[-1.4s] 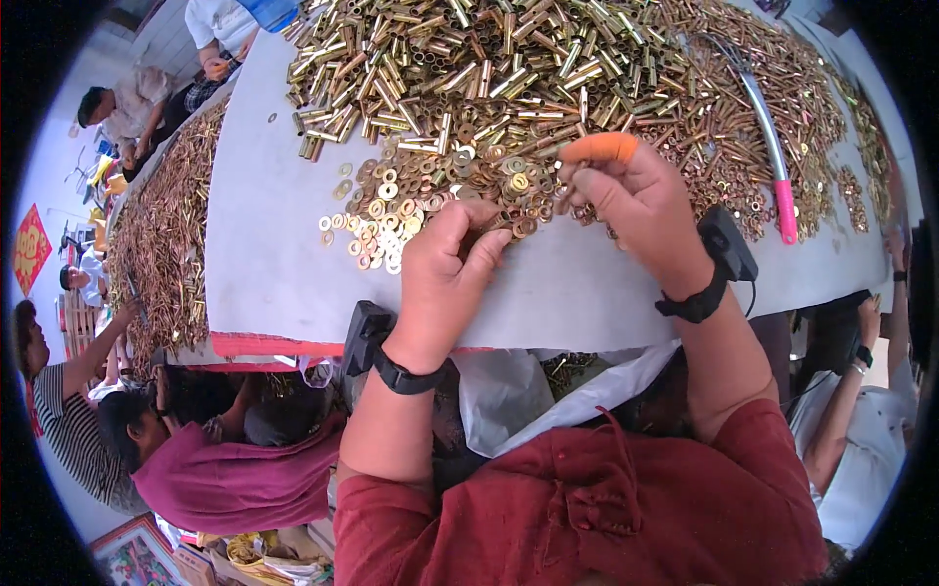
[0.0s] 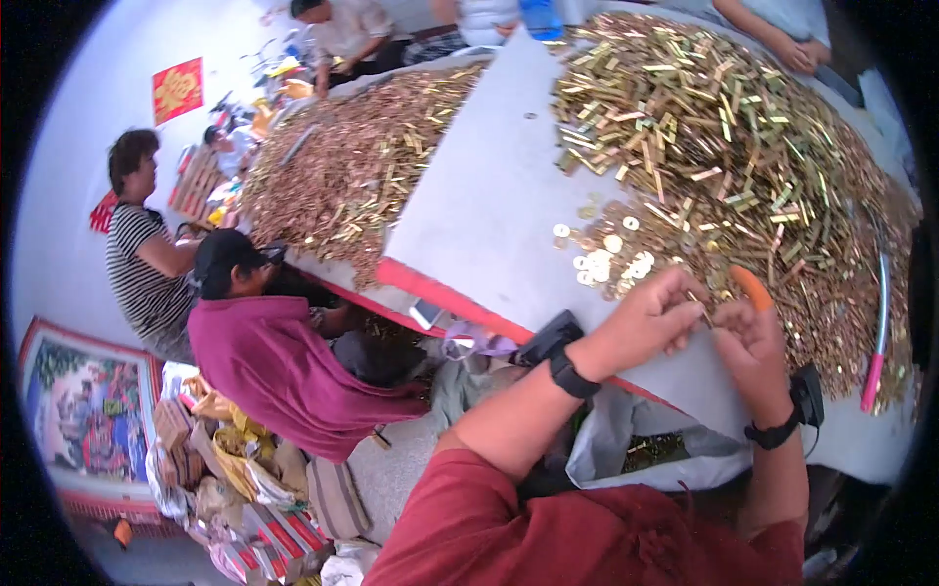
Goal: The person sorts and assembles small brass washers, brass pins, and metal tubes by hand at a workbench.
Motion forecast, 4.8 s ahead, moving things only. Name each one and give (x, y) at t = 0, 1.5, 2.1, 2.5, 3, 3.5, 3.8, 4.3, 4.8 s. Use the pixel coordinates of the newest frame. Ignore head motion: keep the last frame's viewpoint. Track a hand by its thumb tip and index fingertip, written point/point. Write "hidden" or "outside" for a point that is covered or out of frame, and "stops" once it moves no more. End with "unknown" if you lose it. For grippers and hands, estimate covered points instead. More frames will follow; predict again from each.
brass bolt with sleeve: (700, 311) (672, 263) (680, 285) (696, 312) (694, 295) (691, 298) (714, 302) (723, 306) (728, 301)
left hand: (700, 309)/(702, 304) (672, 263)/(687, 265) (681, 297)/(684, 290) (688, 321)/(686, 311) (690, 309)/(686, 311) (689, 307)/(685, 308) (706, 314)/(699, 305) (709, 320)/(701, 305) (713, 320)/(706, 306)
right hand: (718, 338)/(734, 270) (730, 323)/(728, 299) (720, 330)/(728, 317) (722, 324)/(729, 307) (748, 320)/(750, 295) (710, 330)/(718, 308) (730, 318)/(733, 297) (750, 309)/(747, 287) (754, 315)/(750, 294)

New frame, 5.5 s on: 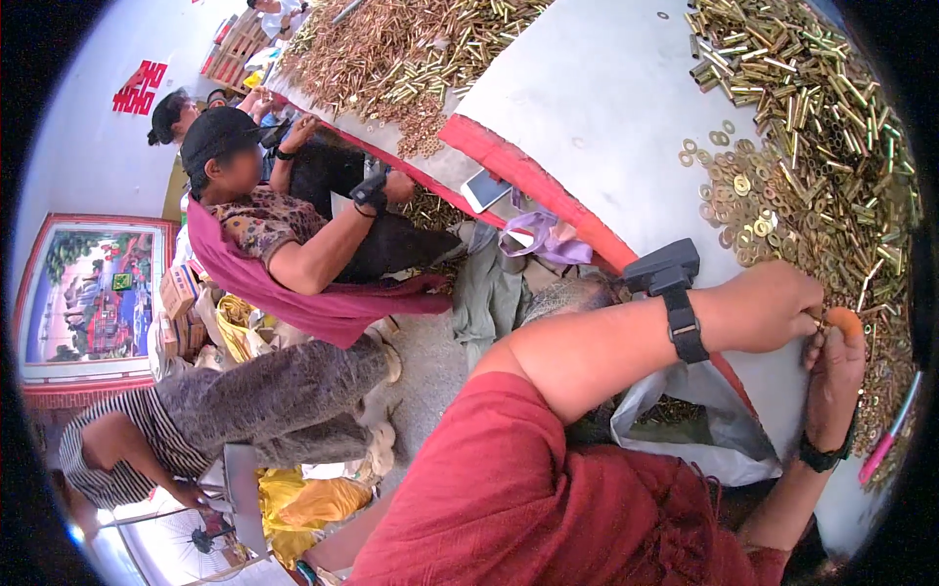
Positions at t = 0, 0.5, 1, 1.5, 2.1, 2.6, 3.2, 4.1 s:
brass bolt with sleeve: (816, 322) (796, 322) (797, 322) (799, 316) (794, 309) (793, 307) (745, 384) hidden
left hand: (806, 331)/(802, 317) (788, 327)/(787, 314) (787, 327)/(785, 317) (789, 325)/(782, 312) (786, 321)/(781, 312) (787, 312)/(782, 306) (783, 340)/(792, 313) (716, 116)/(715, 99)
right hand: (833, 326)/(826, 310) (803, 338)/(810, 321) (807, 340)/(811, 324) (810, 335)/(815, 322) (820, 326)/(811, 322) (820, 323)/(810, 312) (808, 320)/(807, 307) (801, 316)/(805, 304)

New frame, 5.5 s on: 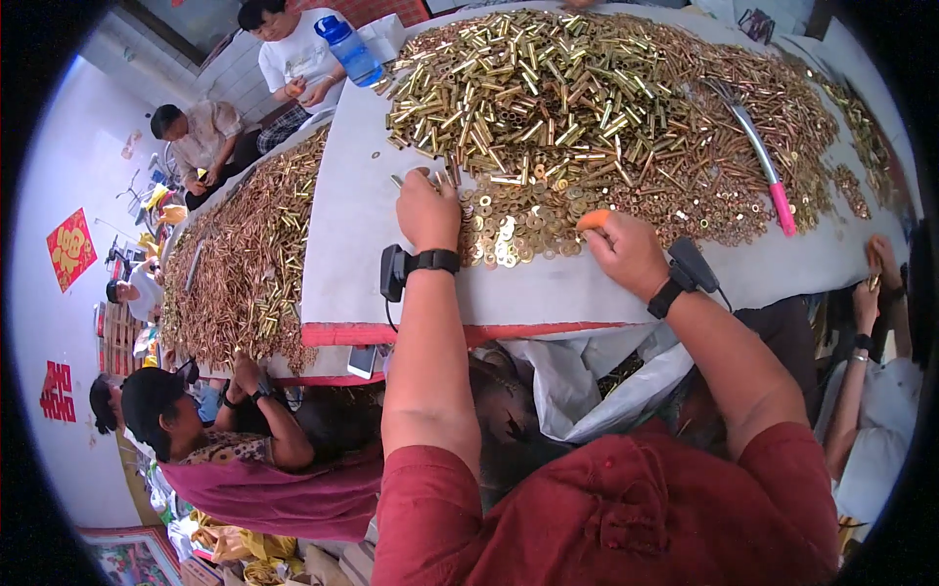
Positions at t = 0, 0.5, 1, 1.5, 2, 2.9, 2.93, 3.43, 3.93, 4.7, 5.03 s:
bunch of brass tubes: (436, 180) (387, 204) (423, 221) (423, 212) (425, 215) (430, 220) (427, 216) (442, 199) (507, 209) (540, 209) (540, 209)
left hand: (444, 183)/(420, 176) (387, 199)/(367, 186) (412, 237)/(413, 196) (422, 216)/(413, 197) (409, 175)/(386, 180) (442, 230)/(423, 231) (439, 228)/(420, 228) (455, 215)/(436, 215) (524, 223)/(518, 214) (549, 189)/(554, 193) (556, 197)/(563, 200)
right hand: (589, 235)/(587, 227) (592, 234)/(588, 224) (591, 234)/(586, 224) (592, 234)/(587, 224) (593, 236)/(590, 229) (590, 234)/(586, 226) (590, 234)/(586, 226) (590, 234)/(586, 227) (584, 237)/(583, 220) (587, 217)/(588, 186) (575, 226)/(569, 208)

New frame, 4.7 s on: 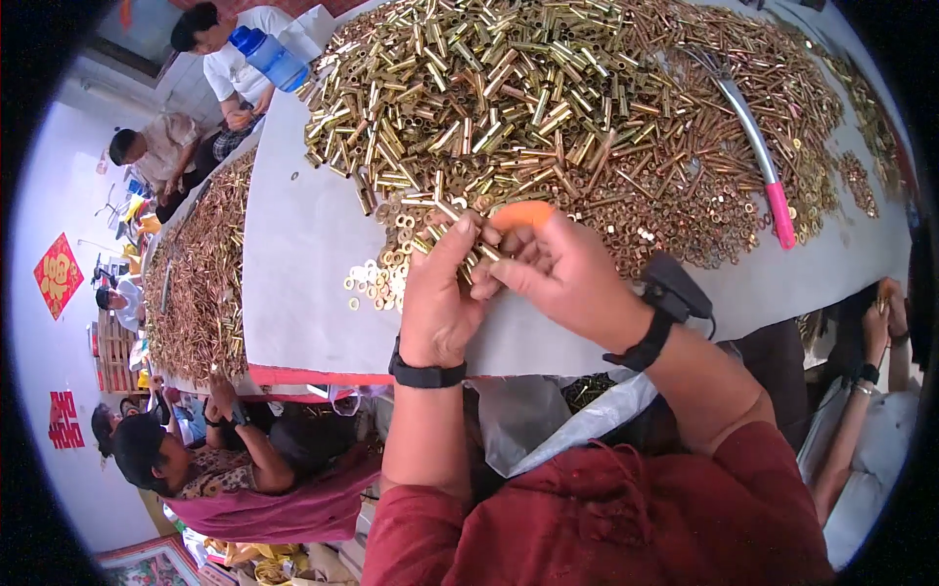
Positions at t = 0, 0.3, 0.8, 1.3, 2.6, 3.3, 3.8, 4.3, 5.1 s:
bunch of brass tubes: (449, 246) (443, 251) (439, 269) (444, 276) (435, 272) (432, 276) (442, 271) (431, 277) (451, 263)
brass threaded pin: hidden hidden hidden hidden hidden hidden (605, 208) (571, 219) (514, 239)
left hand: (459, 220)/(468, 221) (463, 234)/(475, 234) (460, 254)/(474, 251) (452, 250)/(468, 255) (451, 255)/(456, 240) (437, 251)/(451, 232) (467, 270)/(460, 236) (454, 263)/(444, 243) (466, 251)/(465, 238)
right hand: (509, 251)/(511, 208) (497, 261)/(492, 234) (495, 271)/(492, 266) (483, 260)/(481, 251) (502, 257)/(491, 232) (624, 200)/(621, 193) (623, 210)/(617, 198) (607, 192)/(597, 178) (535, 238)/(535, 228)

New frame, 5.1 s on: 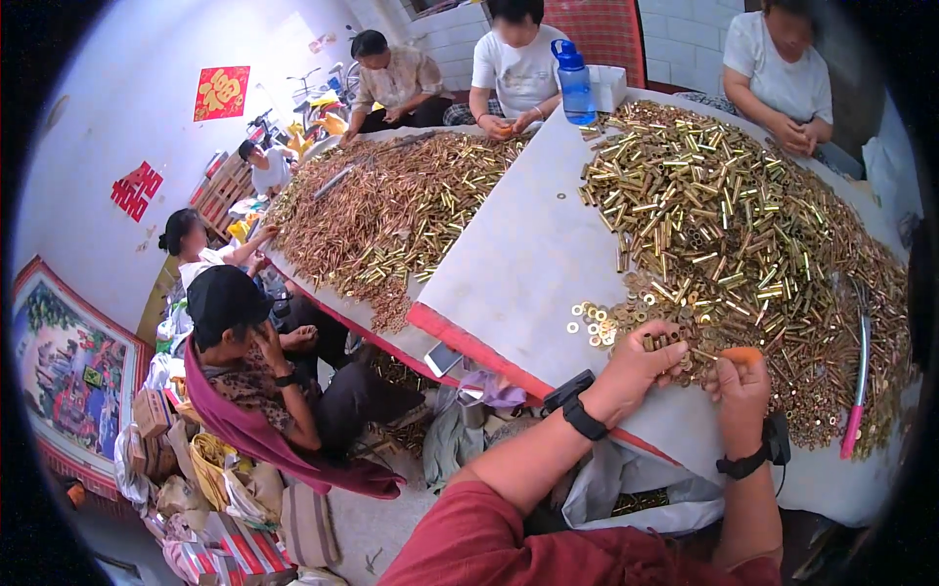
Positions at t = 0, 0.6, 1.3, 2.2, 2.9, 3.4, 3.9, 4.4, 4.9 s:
bunch of brass tubes: (663, 344) (655, 338) (641, 334) (642, 340) (643, 358) (644, 363) (645, 365) (657, 380) (648, 366)
brass threaded pin: (704, 355) (690, 364) (672, 360) (660, 338) (668, 358) (670, 363) (670, 366) (682, 380) (677, 368)
left hand: (682, 343)/(680, 333) (676, 335)/(673, 331) (664, 330)/(662, 322) (663, 334)/(657, 332) (666, 367)/(662, 362) (666, 376)/(662, 367) (666, 378)/(664, 367) (673, 392)/(676, 377) (668, 377)/(668, 369)
right hand: (718, 362)/(720, 356) (709, 367)/(709, 364) (677, 385)/(689, 342) (689, 390)/(700, 365) (688, 397)/(695, 387) (682, 392)/(685, 390) (680, 400)/(686, 396) (696, 381)/(696, 366) (685, 400)/(690, 386)

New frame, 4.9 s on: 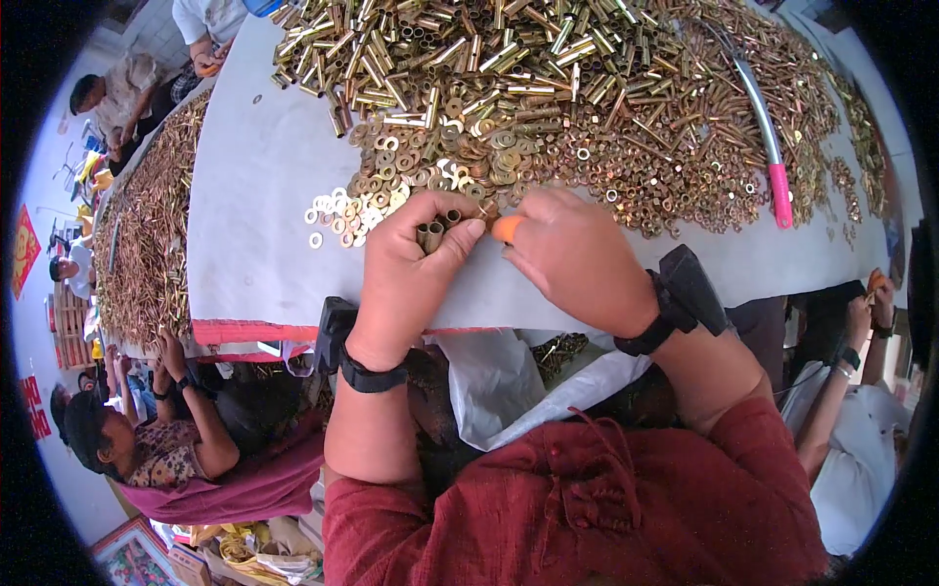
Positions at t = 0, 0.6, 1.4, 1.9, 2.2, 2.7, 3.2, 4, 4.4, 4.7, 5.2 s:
bunch of brass tubes: (437, 230) (462, 241) (467, 235) (454, 228) (473, 250) (471, 227) (484, 245) (450, 229) (417, 219) (435, 226) (455, 235)
brass threaded pin: (481, 211) (502, 228) (507, 224) (501, 207) (520, 246) hidden hidden hidden hidden hidden hidden
brass threaded pin: hidden hidden hidden hidden hidden (626, 132) (530, 224) (489, 208) (457, 186) (480, 201) (500, 209)
small brass washer: (489, 207) hidden hidden (513, 202) hidden hidden hidden hidden hidden hidden hidden
small brass nut: hidden (517, 224) (521, 218) (518, 196) (531, 246) hidden hidden hidden hidden hidden hidden
small brass washer: hidden hidden hidden hidden hidden hidden hidden hidden (520, 211) (538, 197) (515, 196)
left hand: (474, 229)/(470, 218) (493, 246)/(487, 229) (499, 237)/(496, 224) (493, 226)/(488, 216) (499, 243)/(499, 228) (506, 239)/(494, 228) (499, 231)/(501, 211) (487, 214)/(490, 186) (462, 200)/(460, 192) (483, 216)/(478, 206) (494, 229)/(491, 220)
right hand: (519, 244)/(516, 223) (527, 230)/(518, 213) (525, 215)/(527, 208) (543, 185)/(525, 199) (578, 173)/(570, 168) (641, 156)/(640, 139) (560, 235)/(556, 213) (512, 248)/(507, 163) (546, 221)/(542, 198) (553, 221)/(555, 200) (536, 205)/(530, 192)

